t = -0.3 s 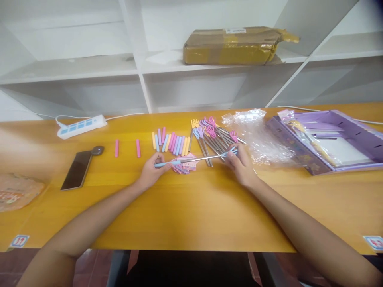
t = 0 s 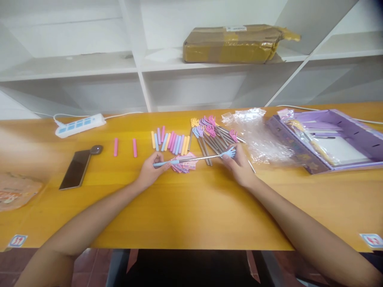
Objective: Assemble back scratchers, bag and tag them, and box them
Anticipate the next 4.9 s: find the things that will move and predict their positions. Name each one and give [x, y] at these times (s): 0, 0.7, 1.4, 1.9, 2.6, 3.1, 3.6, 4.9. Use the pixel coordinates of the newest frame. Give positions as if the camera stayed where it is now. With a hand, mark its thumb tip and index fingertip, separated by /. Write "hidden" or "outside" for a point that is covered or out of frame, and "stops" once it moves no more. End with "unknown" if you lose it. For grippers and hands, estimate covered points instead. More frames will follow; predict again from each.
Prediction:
telescopic back scratcher with blue claw: [202, 158] [200, 161] [195, 170] [194, 173] [193, 176] [193, 176] [194, 165] [197, 127]
blue handle grip: [166, 163] [166, 165] [168, 171] [171, 174] [172, 177] [172, 176] [174, 168] [173, 129]
left hand: [171, 163]/[160, 164] [171, 165]/[161, 165] [175, 171]/[164, 171] [178, 175]/[166, 176] [179, 179]/[169, 181] [179, 179]/[169, 182] [177, 170]/[175, 169] [165, 129]/[167, 130]
right hand: [222, 155]/[228, 153] [214, 161]/[224, 158] [206, 176]/[214, 169] [203, 181]/[211, 172] [200, 184]/[208, 175] [200, 182]/[207, 174] [214, 163]/[211, 157] [233, 123]/[236, 125]

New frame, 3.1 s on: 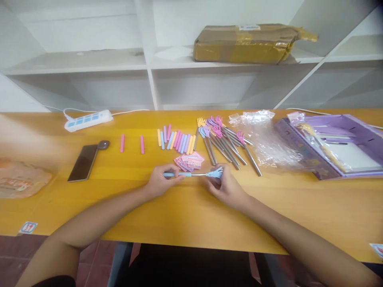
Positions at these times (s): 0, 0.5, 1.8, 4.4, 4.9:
telescopic back scratcher with blue claw: [198, 175] [200, 164] [210, 125] [256, 66] [256, 66]
blue handle grip: [178, 174] [180, 166] [185, 126] [60, 85] [78, 83]
left hand: [184, 177]/[174, 179] [183, 168]/[181, 166] [178, 125]/[179, 127] [65, 96]/[60, 88] [84, 91]/[89, 82]
right hand: [205, 180]/[212, 173] [220, 163]/[217, 157] [247, 122]/[249, 125] unknown

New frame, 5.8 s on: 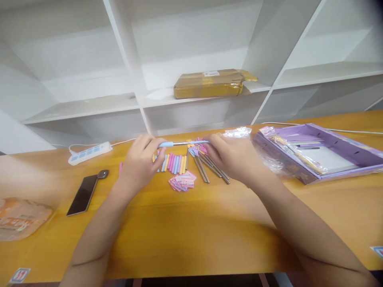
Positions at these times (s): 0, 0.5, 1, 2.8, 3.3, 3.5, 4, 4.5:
telescopic back scratcher with blue claw: [181, 143] [180, 148] [182, 152] [225, 104] [219, 104] [219, 105] [191, 130] [179, 149]
blue handle grip: [166, 144] [163, 148] [166, 150] [71, 130] [80, 129] [85, 129] [150, 139] [163, 149]
left hand: [163, 148]/[168, 145] [163, 151]/[165, 151] [166, 153]/[167, 154] [78, 139]/[74, 137] [73, 135]/[79, 138] [78, 135]/[83, 138] [138, 144]/[143, 149] [151, 152]/[157, 158]
right hand: [208, 145]/[210, 147] [203, 151]/[201, 149] [204, 154]/[207, 154] unknown

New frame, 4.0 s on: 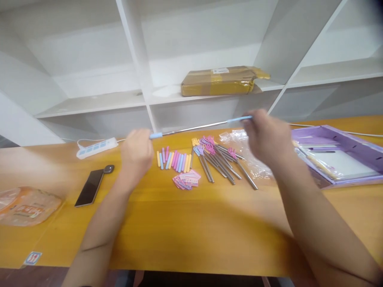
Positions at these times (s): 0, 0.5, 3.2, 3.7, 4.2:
telescopic back scratcher with blue claw: [197, 128] [185, 146] hidden hidden hidden
blue handle grip: [156, 136] [169, 146] hidden hidden hidden
left hand: [144, 140]/[149, 145] [157, 148]/[163, 154] [96, 134]/[89, 137] [92, 132]/[86, 140] [129, 144]/[131, 150]
right hand: [244, 122]/[242, 119] [209, 147]/[212, 152] unknown

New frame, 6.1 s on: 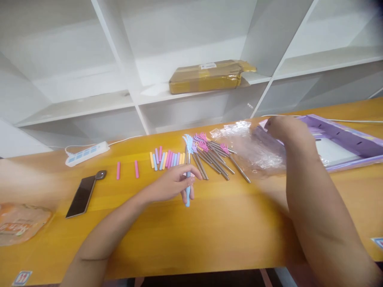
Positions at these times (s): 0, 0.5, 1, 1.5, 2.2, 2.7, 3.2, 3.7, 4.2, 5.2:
telescopic back scratcher with blue claw: [189, 164] [183, 160] [186, 167] [233, 122] [196, 158] [196, 159] [174, 145] [161, 154] [150, 147] [141, 141]
blue handle grip: [188, 192] [187, 185] [192, 195] [233, 154] hidden hidden [196, 149] [187, 158] [180, 152] [164, 154]
clear plastic bag: hidden [226, 124] [183, 154] [141, 128] [115, 131] [124, 135] [66, 132] [109, 146] [114, 143] [134, 137]
left hand: [199, 178]/[201, 180] [197, 176]/[197, 173] [202, 177]/[196, 180] [176, 149]/[177, 153] [158, 143]/[162, 149] [178, 157]/[183, 154] [142, 139]/[144, 139] [175, 154]/[178, 155] [163, 145]/[168, 147] [178, 156]/[183, 158]
right hand: [267, 125]/[267, 129] [232, 121]/[230, 123] [185, 154]/[189, 158] [226, 118]/[226, 133] [193, 161]/[205, 169] [191, 163]/[189, 134] [200, 153]/[218, 163] [191, 162]/[202, 169] [198, 154]/[212, 162] [192, 184]/[184, 153]

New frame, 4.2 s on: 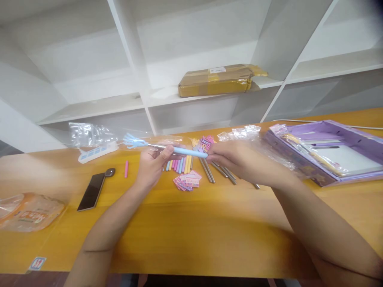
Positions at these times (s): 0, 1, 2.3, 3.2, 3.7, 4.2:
telescopic back scratcher with blue claw: [160, 147] [152, 141] [174, 143] [171, 135] [170, 139] [175, 156]
blue handle grip: [190, 152] [173, 154] [187, 161] [185, 156] [186, 158] [187, 173]
clear plastic bag: [129, 142] [146, 136] [171, 141] [167, 134] [163, 133] [171, 152]
left hand: [174, 145]/[177, 147] [188, 156]/[192, 159] [205, 186]/[199, 177] [199, 171]/[191, 178] [201, 174]/[202, 184] [196, 185]/[196, 194]
right hand: [207, 155]/[221, 164] [200, 184]/[193, 154] [197, 167]/[207, 167] [194, 163]/[207, 160] [194, 175]/[195, 191] [193, 182]/[191, 203]

